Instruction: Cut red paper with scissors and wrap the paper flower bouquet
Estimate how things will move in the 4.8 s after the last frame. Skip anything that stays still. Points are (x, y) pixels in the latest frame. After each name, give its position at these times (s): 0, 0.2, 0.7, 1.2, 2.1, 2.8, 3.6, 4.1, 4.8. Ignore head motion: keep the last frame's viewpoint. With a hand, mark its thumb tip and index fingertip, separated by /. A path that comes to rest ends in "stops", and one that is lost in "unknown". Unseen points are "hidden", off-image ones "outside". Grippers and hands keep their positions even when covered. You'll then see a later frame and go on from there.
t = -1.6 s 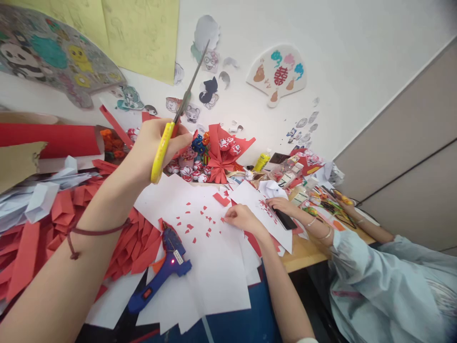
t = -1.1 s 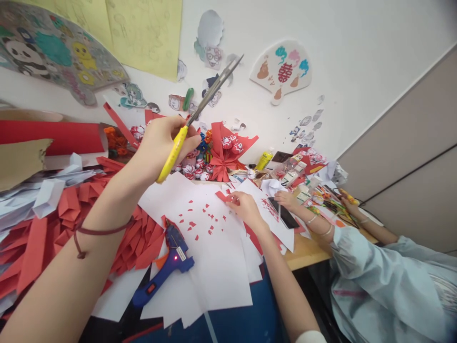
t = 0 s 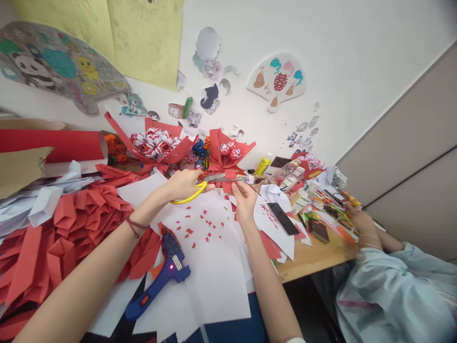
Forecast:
yellow and red handled scissors: (204, 181) (205, 182) (206, 181) (201, 179) (177, 157) (189, 153) (188, 153) (187, 153) (192, 151)
red paper scrap: (229, 184) (227, 184) (225, 187) (221, 198) (219, 202) stops
tiny red paper cutout: hidden hidden hidden hidden (225, 145) (225, 135) (218, 139) (217, 139) (220, 134)
left hand: (213, 185)/(201, 183) (214, 186)/(202, 184) (211, 187)/(197, 188) (206, 183)/(190, 186) (183, 162)/(166, 167) (201, 158)/(184, 161) (198, 159)/(180, 158) (198, 159)/(180, 158) (202, 157)/(183, 159)
right hand: (234, 184)/(232, 182) (232, 185)/(229, 183) (230, 185)/(228, 183) (224, 198)/(223, 194) (226, 144)/(222, 145) (225, 141)/(225, 137) (219, 145)/(218, 143) (220, 143)/(218, 142) (219, 139)/(218, 138)

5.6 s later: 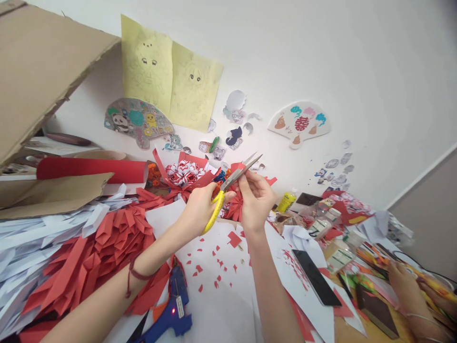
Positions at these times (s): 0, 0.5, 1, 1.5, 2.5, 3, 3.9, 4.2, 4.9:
yellow and red handled scissors: (222, 189) (218, 186) (199, 181) (199, 169) (206, 180) (209, 185) (209, 185) (210, 185) (225, 190)
tiny red paper cutout: (240, 171) (238, 171) (245, 179) (225, 182) (239, 171) (241, 175) (239, 174) (240, 173) (244, 172)
left hand: (235, 192)/(215, 201) (232, 187)/(216, 203) (188, 179)/(191, 177) (223, 178)/(217, 181) unknown
right hand: (243, 175)/(242, 173) (239, 174)/(240, 174) (249, 181)/(249, 172) (227, 190)/(228, 184) (243, 175)/(241, 176) (240, 178)/(237, 177) (237, 179)/(238, 175) (238, 179)/(238, 176) (244, 176)/(243, 176)

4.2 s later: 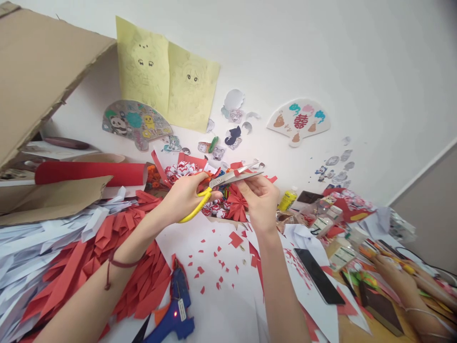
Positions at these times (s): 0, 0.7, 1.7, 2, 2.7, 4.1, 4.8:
yellow and red handled scissors: (210, 186) (225, 191) (198, 172) (201, 171) (206, 179) (220, 188) (222, 190)
tiny red paper cutout: (239, 173) (244, 172) (238, 177) (221, 181) (241, 174) (241, 173) (245, 173)
left hand: (219, 193)/(202, 192) (236, 195)/(217, 205) (213, 172)/(202, 187) (225, 179)/(215, 181) (219, 187)/(205, 186) (229, 193)/(216, 196) (231, 195)/(215, 198)
right hand: (237, 179)/(238, 176) (244, 176)/(243, 176) (240, 176)/(235, 178) (222, 183)/(218, 187) (244, 176)/(245, 175) (243, 176)/(241, 173) (249, 175)/(248, 173)

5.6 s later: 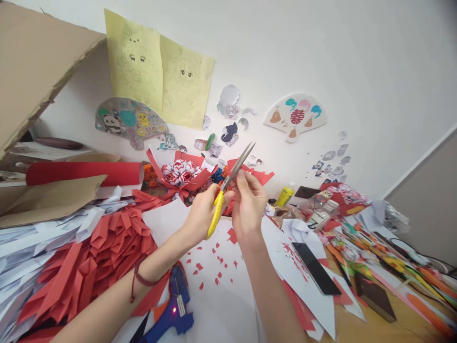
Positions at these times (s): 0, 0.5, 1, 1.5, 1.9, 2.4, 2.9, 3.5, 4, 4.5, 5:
yellow and red handled scissors: (222, 189) (206, 174) (193, 166) (200, 167) (201, 176) (208, 184) (209, 183) (213, 183) (221, 188) (222, 186) (210, 184)
tiny red paper cutout: (239, 170) (233, 173) (217, 176) (220, 182) (237, 174) (239, 176) (237, 174) (240, 171) (242, 169) (239, 169) (237, 182)
left hand: (234, 192)/(219, 202) (220, 173)/(219, 190) (218, 177)/(209, 180) (220, 181)/(210, 181) (213, 189)/(201, 181) (218, 192)/(201, 189) (218, 192)/(200, 189) (224, 191)/(204, 191) (234, 193)/(214, 198) (232, 190)/(218, 203) (216, 189)/(200, 185)
right hand: (240, 173)/(239, 172) (234, 172)/(233, 174) (221, 177)/(219, 178) (224, 184)/(223, 185) (238, 175)/(239, 174) (241, 175)/(244, 172) (238, 176)/(241, 172) (241, 173)/(243, 170) (244, 172)/(245, 167) (241, 171)/(243, 169) (237, 183)/(237, 184)

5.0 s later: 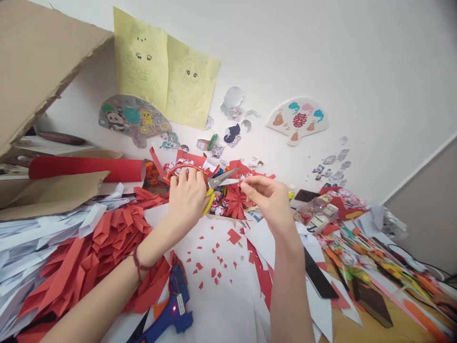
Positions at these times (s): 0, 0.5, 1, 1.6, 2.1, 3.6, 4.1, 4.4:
yellow and red handled scissors: (213, 184) (212, 179) (207, 175) (205, 173) (206, 176) (155, 296) (165, 280) (161, 276)
tiny red paper cutout: (241, 183) (232, 192) (234, 190) (229, 187) (233, 187) (214, 293) (205, 277) (200, 269)
left hand: (219, 189)/(202, 185) (235, 189)/(226, 189) (231, 186)/(222, 186) (229, 183)/(220, 184) (231, 185)/(222, 186) (202, 295)/(195, 283) (203, 278)/(191, 277) (198, 271)/(188, 272)
right hand: (241, 184)/(240, 185) (233, 193)/(233, 195) (236, 190)/(235, 192) (232, 189)/(231, 189) (236, 187)/(235, 189) (219, 299)/(216, 296) (211, 285)/(210, 282) (204, 278)/(202, 270)

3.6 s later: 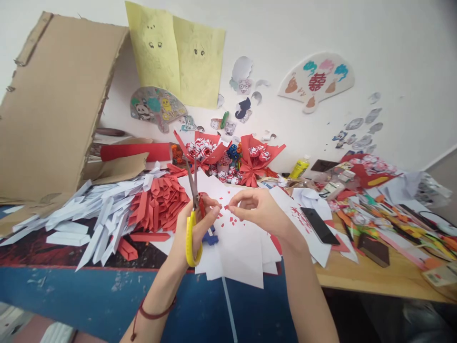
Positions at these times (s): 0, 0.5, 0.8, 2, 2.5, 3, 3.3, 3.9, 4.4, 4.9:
yellow and red handled scissors: (195, 207) (199, 204) (196, 203) (214, 217) (215, 216) (216, 217) (217, 217) (218, 219) (220, 221) (221, 223)
tiny red paper cutout: (226, 207) (222, 204) (219, 201) (231, 194) (232, 195) (234, 197) (235, 197) (235, 199) stops
left hand: (220, 207)/(216, 206) (221, 204)/(214, 205) (218, 201)/(212, 204) (224, 218)/(212, 221) (224, 218)/(212, 222) (225, 219)/(215, 221) (226, 220)/(217, 221) (228, 222)/(219, 225) (229, 223)/(221, 226) (228, 225)/(221, 228)
right hand: (229, 208)/(228, 210) (225, 205)/(225, 207) (221, 204)/(220, 203) (232, 199)/(234, 197) (234, 199)/(234, 197) (235, 200)/(236, 196) (236, 200)/(237, 198) (237, 200)/(237, 199) (237, 202)/(237, 200) (236, 204)/(236, 202)

